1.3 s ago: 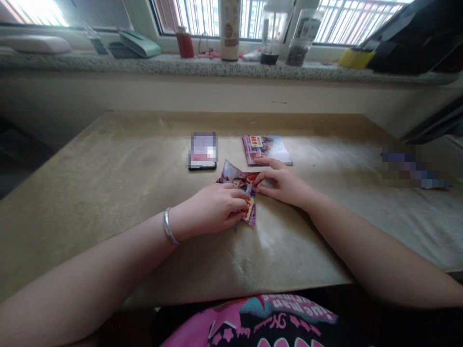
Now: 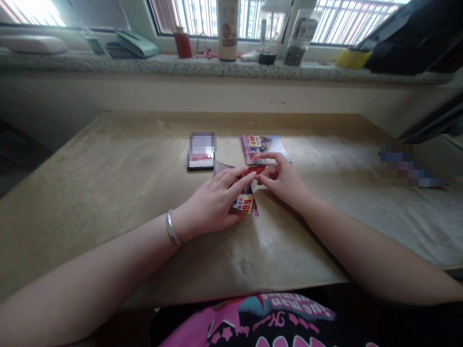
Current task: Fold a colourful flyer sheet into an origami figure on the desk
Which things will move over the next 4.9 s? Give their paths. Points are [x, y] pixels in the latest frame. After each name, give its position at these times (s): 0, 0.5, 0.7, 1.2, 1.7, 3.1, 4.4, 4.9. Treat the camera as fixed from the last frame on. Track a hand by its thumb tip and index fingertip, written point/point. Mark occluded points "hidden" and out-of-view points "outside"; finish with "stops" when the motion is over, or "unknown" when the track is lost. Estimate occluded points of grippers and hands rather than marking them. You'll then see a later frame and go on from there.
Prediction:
folded colourful flyer sheet: [242, 191] [242, 195] [242, 194] [243, 190] [236, 184] [239, 180] [243, 186] [244, 184]
left hand: [242, 214]/[255, 178] [246, 217]/[246, 165] [245, 217]/[249, 164] [242, 216]/[247, 160] [245, 208]/[232, 146] [241, 194]/[242, 155] [247, 196]/[247, 185] [248, 190]/[246, 184]
right hand: [256, 178]/[259, 160] [254, 185]/[254, 166] [253, 184]/[254, 166] [254, 181]/[258, 179] [251, 193]/[244, 191] [252, 187]/[249, 176] [257, 186]/[250, 182] [256, 187]/[248, 185]

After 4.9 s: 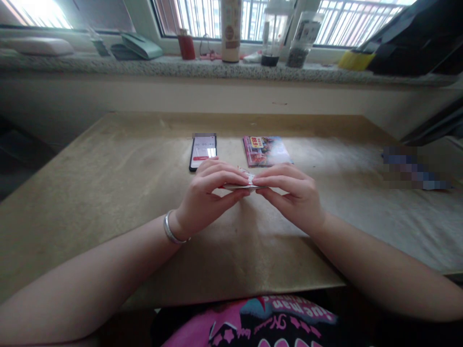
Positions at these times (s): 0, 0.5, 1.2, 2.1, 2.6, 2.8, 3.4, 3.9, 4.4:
left hand: [251, 193]/[249, 187] [253, 194]/[248, 188] [253, 190]/[249, 188] [251, 189]/[248, 191] [252, 190]/[248, 192] [251, 190]/[246, 192] [250, 191]/[243, 194] [249, 189]/[241, 192] [248, 187]/[239, 192]
right hand: [259, 190]/[251, 187] [259, 187]/[252, 186] [259, 186]/[253, 185] [256, 191]/[257, 193] [256, 191]/[256, 195] [257, 190]/[256, 193] [259, 190]/[257, 193] [260, 188]/[259, 191] [263, 186]/[261, 189]

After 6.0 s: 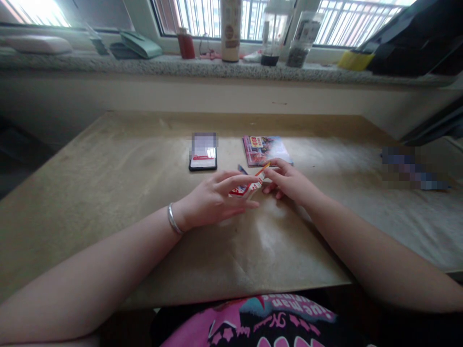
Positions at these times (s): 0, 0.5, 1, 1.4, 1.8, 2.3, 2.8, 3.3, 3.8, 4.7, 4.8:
folded colourful flyer sheet: [250, 184] [251, 194] [253, 196] [247, 191] [245, 189] [246, 188] [245, 189] [245, 182] [246, 169] stops
left hand: [243, 207]/[257, 204] [240, 187]/[245, 164] [248, 229]/[255, 179] [244, 205]/[250, 176] [239, 198]/[243, 175] [239, 197]/[238, 186] [238, 194]/[238, 188] [239, 188]/[238, 177] [235, 174]/[231, 163] [235, 170]/[232, 164] [233, 167]/[232, 166]
right hand: [261, 172]/[261, 167] [263, 181]/[260, 175] [262, 183]/[260, 175] [263, 183]/[264, 176] [263, 184]/[265, 177] [263, 180]/[265, 174] [256, 187]/[257, 176] [257, 184]/[254, 173] [259, 173]/[262, 170] [256, 172]/[265, 177] [255, 173]/[266, 178]

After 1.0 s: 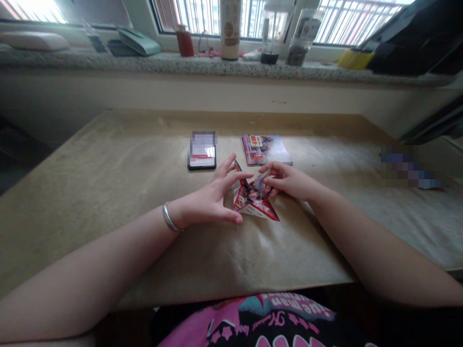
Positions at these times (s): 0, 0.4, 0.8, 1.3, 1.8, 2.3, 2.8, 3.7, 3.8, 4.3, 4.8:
folded colourful flyer sheet: [252, 195] [246, 190] [244, 188] [245, 187] [244, 188] [244, 181] [245, 168] stops
left hand: [247, 228]/[254, 178] [243, 204]/[249, 175] [238, 197]/[242, 174] [238, 195]/[236, 185] [237, 193]/[237, 186] [238, 187]/[237, 175] [234, 173]/[230, 162] [234, 169]/[230, 163] [231, 166]/[231, 165] [235, 170]/[221, 167] [238, 173]/[231, 167]
right hand: [262, 182]/[259, 174] [262, 182]/[263, 175] [262, 183]/[264, 176] [263, 179]/[264, 173] [255, 186]/[256, 175] [257, 183]/[254, 172] [258, 172]/[261, 168] [255, 171]/[264, 176] stops

